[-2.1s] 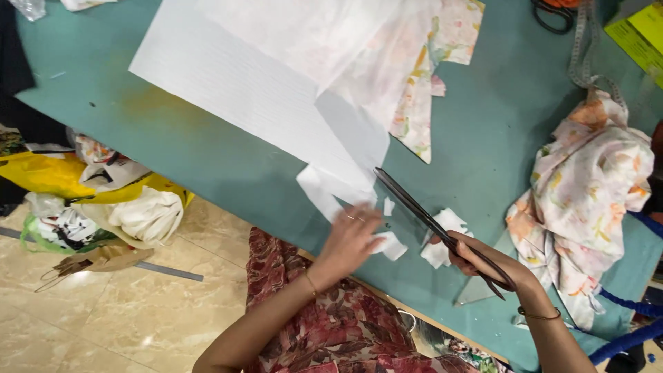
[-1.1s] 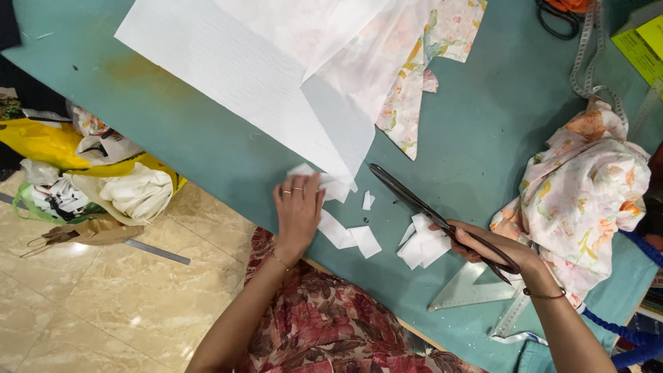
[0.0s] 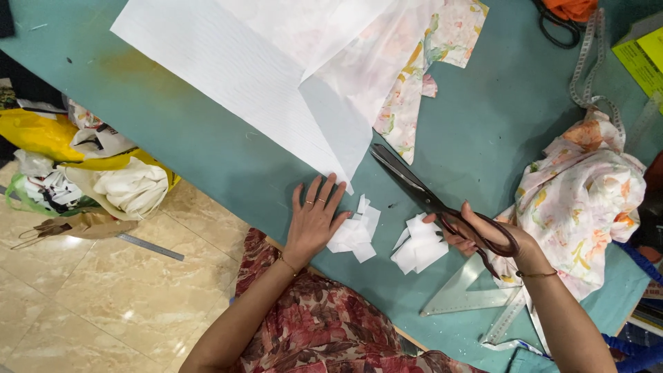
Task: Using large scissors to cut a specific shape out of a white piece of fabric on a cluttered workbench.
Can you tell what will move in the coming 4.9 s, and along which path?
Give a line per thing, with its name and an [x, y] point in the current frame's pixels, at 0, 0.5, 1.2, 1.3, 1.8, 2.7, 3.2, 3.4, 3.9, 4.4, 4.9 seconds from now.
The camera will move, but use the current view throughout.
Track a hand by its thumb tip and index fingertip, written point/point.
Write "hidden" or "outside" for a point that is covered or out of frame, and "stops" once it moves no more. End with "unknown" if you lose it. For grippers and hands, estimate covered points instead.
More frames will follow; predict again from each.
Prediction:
large black tailor's scissors: [440, 209] [422, 213] [407, 210] [407, 211] [400, 207] [388, 193] [392, 192] [382, 184] [378, 179] [364, 167] [356, 158]
left hand: [349, 214]/[342, 183] [350, 214]/[343, 182] [352, 215]/[341, 181] [352, 215]/[342, 181] [353, 214]/[342, 181] [354, 214]/[344, 182] [357, 215]/[345, 182] [357, 215]/[346, 182] [357, 215]/[346, 182] [358, 216]/[348, 183] [308, 169]/[288, 136]
right hand: [464, 203]/[423, 224] [439, 217]/[413, 227] [416, 225]/[407, 225] [414, 224]/[407, 228] [405, 219]/[401, 226] [393, 206]/[395, 212] [393, 203]/[403, 211] [387, 198]/[395, 205] [381, 188]/[389, 199] [369, 174]/[374, 190] [363, 165]/[365, 183]

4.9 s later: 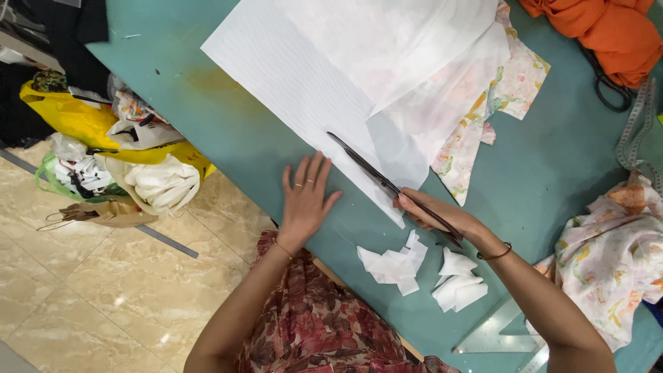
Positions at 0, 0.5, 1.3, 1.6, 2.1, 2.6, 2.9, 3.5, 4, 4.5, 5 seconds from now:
large black tailor's scissors: [394, 190] [392, 189] [386, 183] [377, 173] [381, 175] [362, 158] [363, 156] [343, 139] [326, 124] [320, 118] [306, 108]
left hand: [342, 194]/[327, 161] [338, 193]/[324, 156] [347, 198]/[334, 164] [350, 200]/[337, 166] [354, 203]/[342, 168] [355, 202]/[343, 169] [355, 202]/[342, 168] [353, 201]/[340, 167] [265, 111]/[233, 74] [259, 102]/[224, 65] [262, 103]/[224, 64]
right hand: [401, 198]/[398, 214] [397, 197]/[402, 213] [390, 193]/[397, 205] [381, 184]/[383, 196] [385, 181]/[389, 201] [367, 165]/[371, 183] [365, 163]/[375, 180] [343, 144]/[359, 164] [329, 126]/[337, 152] [322, 120]/[334, 146] [306, 112]/[322, 138]

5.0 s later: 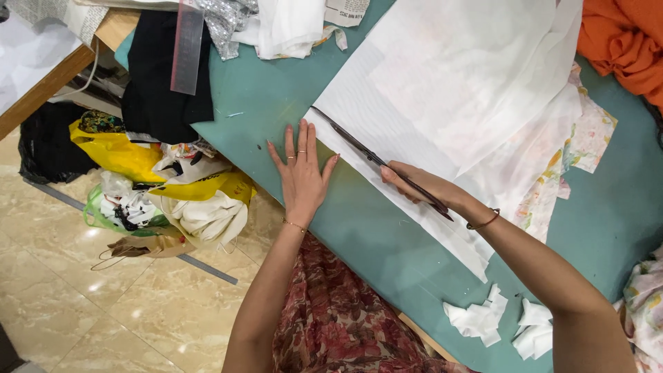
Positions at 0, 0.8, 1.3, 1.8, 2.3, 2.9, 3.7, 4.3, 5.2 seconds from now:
large black tailor's scissors: [381, 164] [380, 162] [388, 168] [475, 255] [514, 300] [577, 334] [592, 295] [590, 295] [583, 291]
white fabric strip: hidden [402, 198] [402, 198] [395, 200] [443, 265] [532, 323] [622, 348] stops
left hand: [337, 157]/[308, 124] [341, 157]/[312, 124] [342, 156]/[313, 125] [330, 146]/[325, 144] [425, 249]/[418, 235] [514, 337]/[510, 327] [526, 302]/[520, 261] [506, 274]/[491, 234] [526, 298]/[516, 257]
right hand: [385, 169]/[391, 190] [379, 168]/[393, 190] [391, 176]/[394, 194] [486, 274]/[460, 274] [531, 320]/[496, 318] [599, 347]/[556, 341] [615, 309]/[576, 309] [612, 310]/[576, 307] [602, 311]/[573, 306]

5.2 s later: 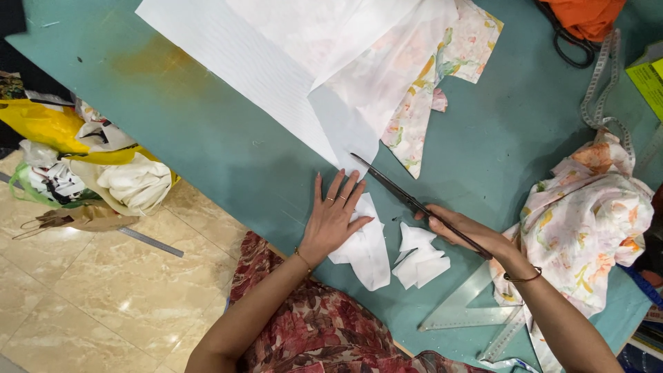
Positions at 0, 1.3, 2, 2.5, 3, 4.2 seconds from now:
large black tailor's scissors: [420, 207] [405, 197] [393, 186] [395, 187] [388, 180] [382, 171]
left hand: [371, 221]/[362, 183] [370, 220]/[361, 186] [374, 221]/[364, 188] [369, 213]/[358, 182] [350, 198]/[333, 160] [358, 202]/[343, 165]
right hand: [426, 222]/[417, 223] [407, 210]/[411, 216] [396, 198]/[399, 205] [400, 196]/[399, 207] [392, 195]/[395, 201] [386, 183]/[388, 191]

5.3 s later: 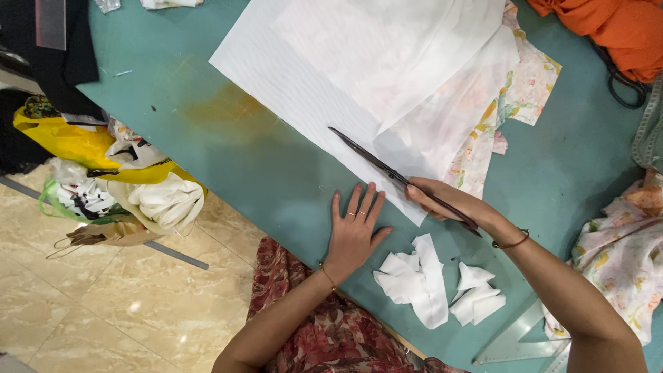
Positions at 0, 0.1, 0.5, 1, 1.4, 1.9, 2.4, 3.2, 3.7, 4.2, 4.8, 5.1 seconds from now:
large black tailor's scissors: [403, 181] [405, 183] [392, 170] [389, 164] [382, 158] [376, 143] [371, 134] [349, 120] [334, 109] [335, 106] [322, 99] [324, 99]
left hand: [391, 229]/[381, 193] [391, 230]/[382, 193] [394, 233]/[385, 195] [395, 235]/[386, 197] [400, 237]/[390, 198] [350, 179]/[334, 143] [283, 112]/[249, 71] [284, 109]/[247, 69] stops
right hand: [410, 190]/[414, 204] [410, 190]/[419, 206] [397, 178]/[398, 193] [392, 174]/[400, 189] [388, 166]/[395, 183] [380, 149]/[384, 169] [372, 140]/[382, 159] [350, 124]/[362, 147] [336, 115]/[348, 138] [331, 112]/[340, 133] [321, 105]/[339, 129] [321, 105]/[342, 128]

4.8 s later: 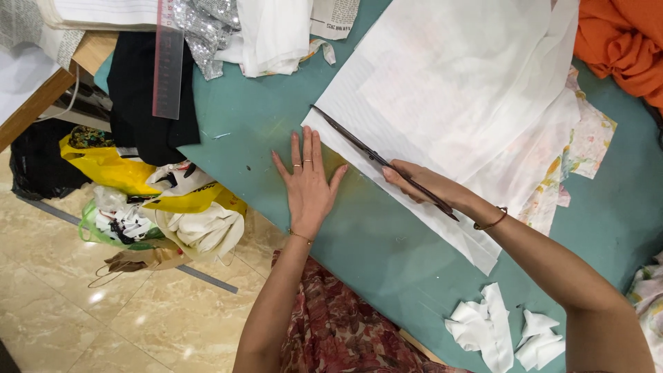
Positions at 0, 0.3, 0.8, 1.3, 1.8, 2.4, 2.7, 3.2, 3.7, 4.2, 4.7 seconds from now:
large black tailor's scissors: [383, 163] [385, 163] [385, 164] [455, 238] [517, 316] [561, 367] [557, 364] [572, 335] [572, 303] [565, 303] [560, 298]
white fabric strip: hidden hidden [403, 198] [390, 193] [417, 243] [453, 276] [493, 354] [505, 368] stops
left hand: [345, 166]/[312, 131] [346, 166]/[313, 131] [347, 165]/[314, 130] [317, 139]/[291, 119] [433, 292]/[432, 291] [443, 253]/[439, 242] outside/[501, 369] [498, 304]/[495, 261] [506, 299]/[499, 264] [506, 300]/[497, 257] [506, 298]/[499, 257]
right hand: [385, 171]/[396, 190] [384, 170]/[399, 189] [383, 171]/[398, 190] [468, 259]/[446, 260] [536, 341]/[494, 332] outside outside [592, 353]/[552, 334] [596, 322]/[561, 303] [582, 327]/[551, 307] [573, 320]/[547, 304]

